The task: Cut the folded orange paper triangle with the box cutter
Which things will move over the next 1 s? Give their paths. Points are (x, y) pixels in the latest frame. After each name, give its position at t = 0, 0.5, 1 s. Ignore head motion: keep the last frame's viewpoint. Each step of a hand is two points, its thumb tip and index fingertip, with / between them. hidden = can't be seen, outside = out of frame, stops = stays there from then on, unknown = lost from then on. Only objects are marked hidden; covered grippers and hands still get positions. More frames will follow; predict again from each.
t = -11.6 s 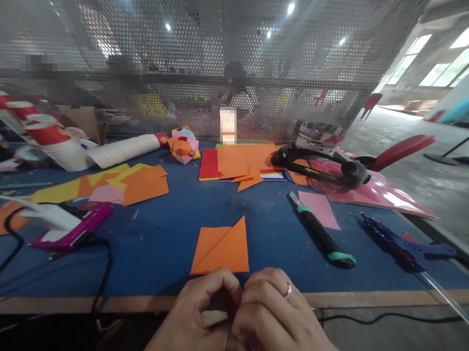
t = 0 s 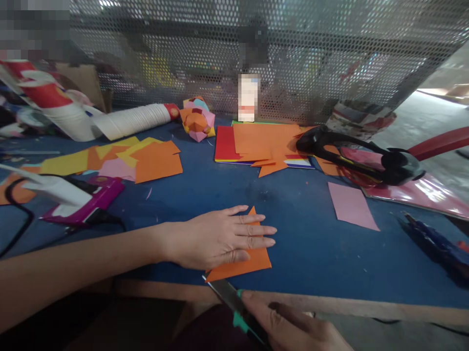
left hand: (251, 261)/(277, 245) (252, 260)/(277, 244) (249, 226)/(242, 216)

